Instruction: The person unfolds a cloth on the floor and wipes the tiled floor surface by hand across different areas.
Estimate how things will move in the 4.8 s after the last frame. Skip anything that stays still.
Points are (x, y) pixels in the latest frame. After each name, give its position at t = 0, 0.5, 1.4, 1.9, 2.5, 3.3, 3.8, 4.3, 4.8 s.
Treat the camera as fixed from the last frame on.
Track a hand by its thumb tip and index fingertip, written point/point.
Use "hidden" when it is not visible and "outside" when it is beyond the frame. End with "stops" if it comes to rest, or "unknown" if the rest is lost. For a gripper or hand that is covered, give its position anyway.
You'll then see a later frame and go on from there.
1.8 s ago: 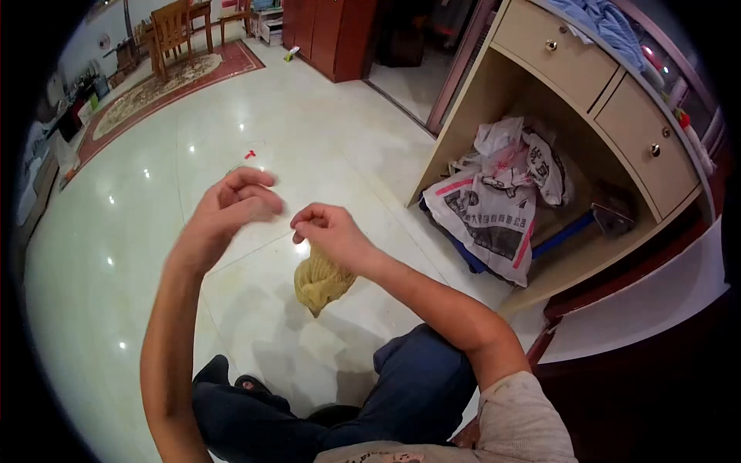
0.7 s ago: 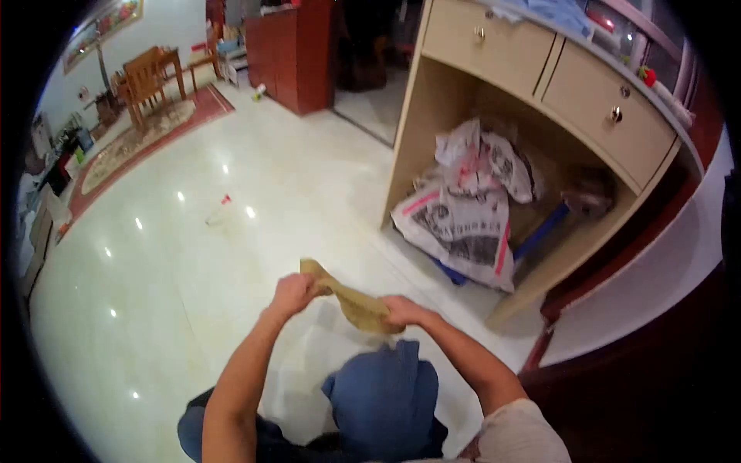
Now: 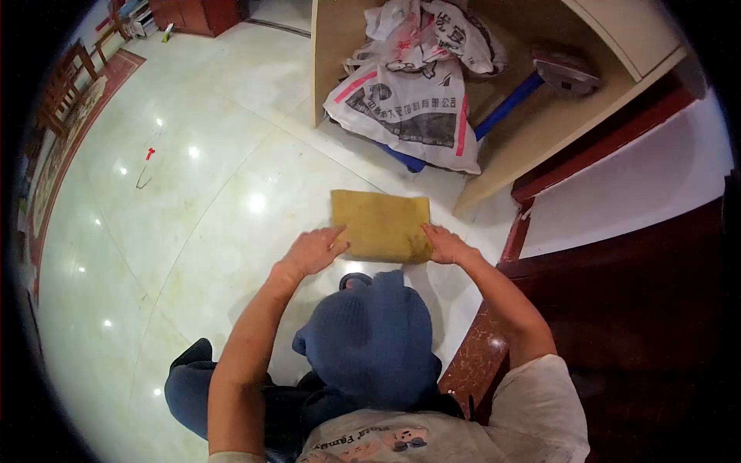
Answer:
yellow cleaning cloth: (381, 226) (364, 229) (393, 235) (386, 201) (319, 221) (342, 233) stops
left hand: (344, 242)/(338, 234) (312, 174)/(323, 180) (373, 271)/(379, 256) (365, 223)/(368, 210) (316, 253)/(309, 240) (180, 370)/(194, 374) (172, 425)/(183, 432) outside unknown
right hand: (427, 250)/(421, 226) (353, 257)/(354, 229) (399, 252)/(417, 232) (383, 205)/(397, 182) (332, 242)/(319, 219) (228, 344)/(233, 341) (228, 393)/(224, 388) (320, 442)/(317, 439) (311, 280)/(312, 273)

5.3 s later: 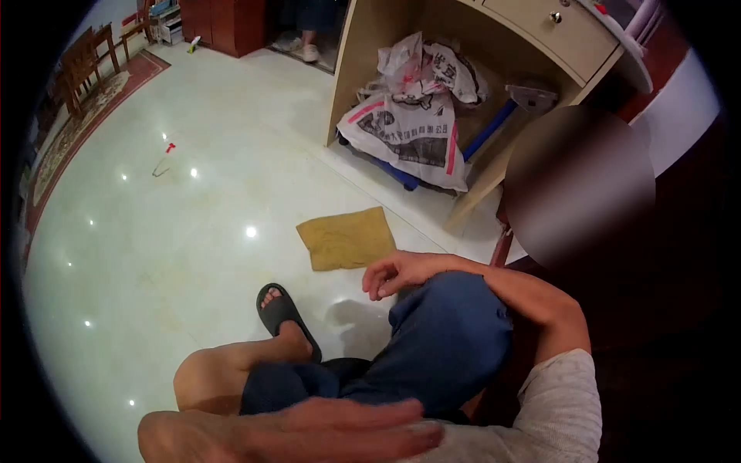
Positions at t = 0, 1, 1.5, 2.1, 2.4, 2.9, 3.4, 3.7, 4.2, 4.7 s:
yellow cleaning cloth: (347, 240) (349, 235) (358, 244) (421, 261) (424, 263) (454, 246) (434, 255) (410, 227) (414, 208) (393, 238)
right hand: (381, 297)/(365, 291) (375, 263)/(371, 261) (392, 274)/(384, 255) (433, 280)/(440, 271) (426, 270)/(434, 258) (458, 232)/(464, 223) (423, 273)/(425, 257) (407, 237)/(409, 220) (423, 201)/(431, 189) (404, 248)/(401, 231)

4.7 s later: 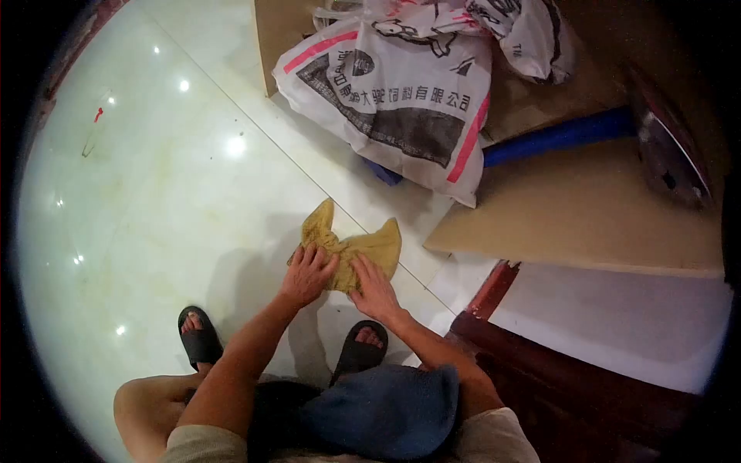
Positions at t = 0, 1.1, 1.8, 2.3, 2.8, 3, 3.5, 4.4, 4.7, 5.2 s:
yellow cleaning cloth: (347, 251) (298, 138) (311, 249) (407, 278) (390, 291) (345, 274) (386, 282) (414, 336) (417, 308) (322, 283)
left hand: (327, 280)/(338, 258) (301, 135)/(300, 118) (303, 294)/(303, 281) (383, 320)/(397, 295) (361, 304)/(369, 295) (308, 307)/(314, 297) (365, 323)/(377, 310) (399, 351)/(411, 338) (384, 344)/(395, 314) (313, 338)/(316, 323)
right hand: (351, 290)/(353, 261) (310, 141)/(316, 118) (335, 293)/(316, 273) (417, 314)/(427, 291) (380, 321)/(389, 297) (344, 323)/(336, 295) (406, 327)/(408, 307) (402, 368)/(423, 353) (401, 332)/(420, 314) (334, 335)/(319, 314)

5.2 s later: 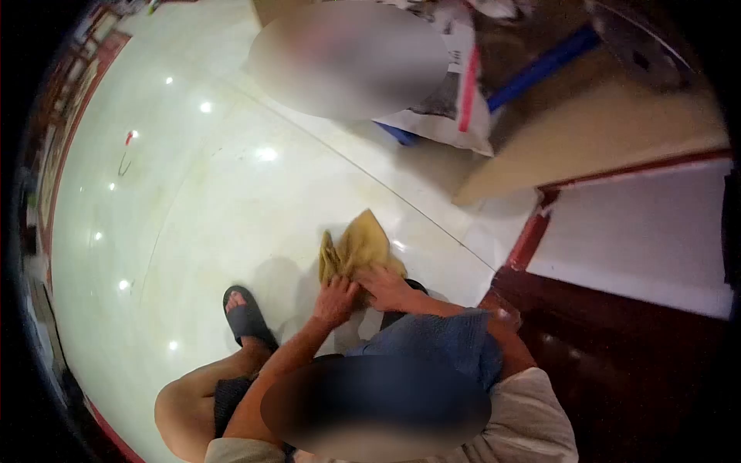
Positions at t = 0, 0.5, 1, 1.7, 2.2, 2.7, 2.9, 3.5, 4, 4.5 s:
yellow cleaning cloth: (360, 251) (269, 234) (344, 287) (215, 249) (207, 255) stops
left hand: (352, 301)/(354, 285) (253, 259)/(246, 249) (343, 333)/(346, 320) (186, 319)/(184, 316) (239, 394)/(240, 391) (223, 378)/(224, 375) (229, 386)/(230, 385) (234, 373)/(236, 374) (234, 386)/(236, 385) (258, 423)/(261, 420)
right hand: (373, 297)/(357, 276) (340, 253)/(330, 238) (338, 275)/(332, 268) (306, 343)/(304, 339) (267, 345)/(274, 337) (145, 305)/(158, 305) unknown

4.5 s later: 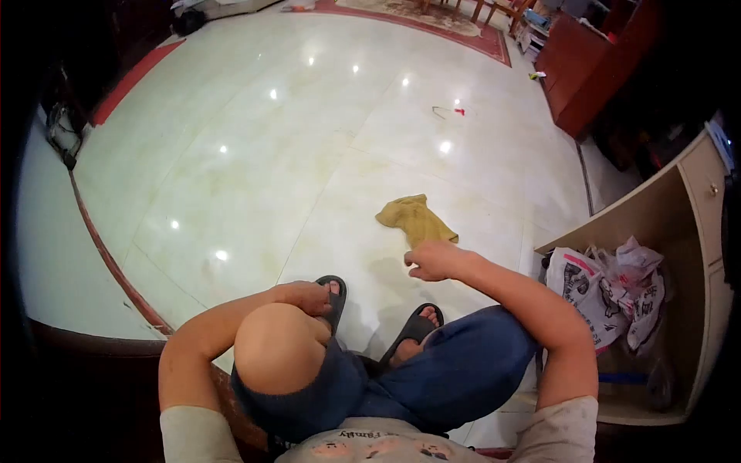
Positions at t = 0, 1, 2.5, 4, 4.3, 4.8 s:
yellow cleaning cloth: (418, 221) (359, 248) (236, 344) (238, 309) (235, 279) (246, 283)
left hand: (324, 306)/(312, 305) (330, 253)/(329, 248) (245, 354)/(226, 353) (260, 304)/(247, 296) (276, 255)/(279, 258) (265, 345)/(266, 330)
right hand: (416, 274)/(414, 265) (329, 259)/(330, 254) (262, 320)/(259, 316) (270, 325)/(266, 321) (290, 264)/(287, 266) (277, 272)/(275, 269)

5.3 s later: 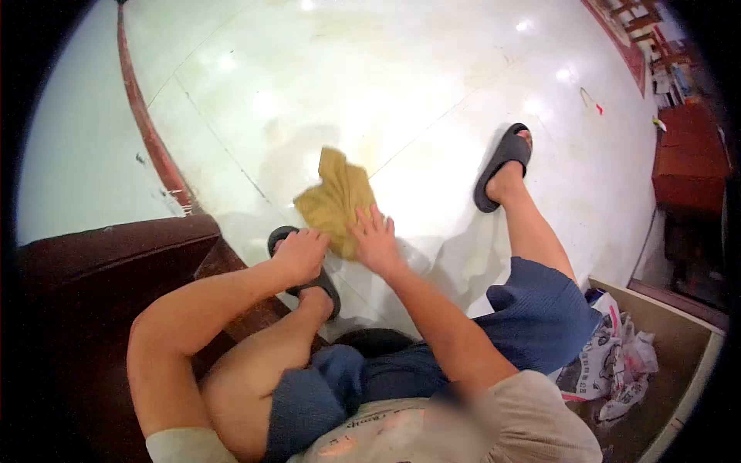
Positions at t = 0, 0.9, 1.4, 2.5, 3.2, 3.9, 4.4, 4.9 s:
yellow cleaning cloth: (338, 203) (351, 149) (324, 159) (266, 115) (345, 113) (347, 111) (341, 103) (332, 92)
left hand: (318, 260)/(323, 245) (317, 192)/(330, 170) (318, 213)/(325, 192) (279, 133)/(270, 115) (323, 172)/(320, 182) (375, 159)/(367, 172) (321, 107)/(316, 115) (322, 130)/(322, 105)
right hand: (360, 243)/(353, 223) (365, 177)/(354, 153) (366, 204)/(358, 177) (307, 142)/(297, 124) (378, 174)/(366, 149) (346, 155)/(344, 128) (353, 121)/(355, 116) (346, 122)/(342, 99)

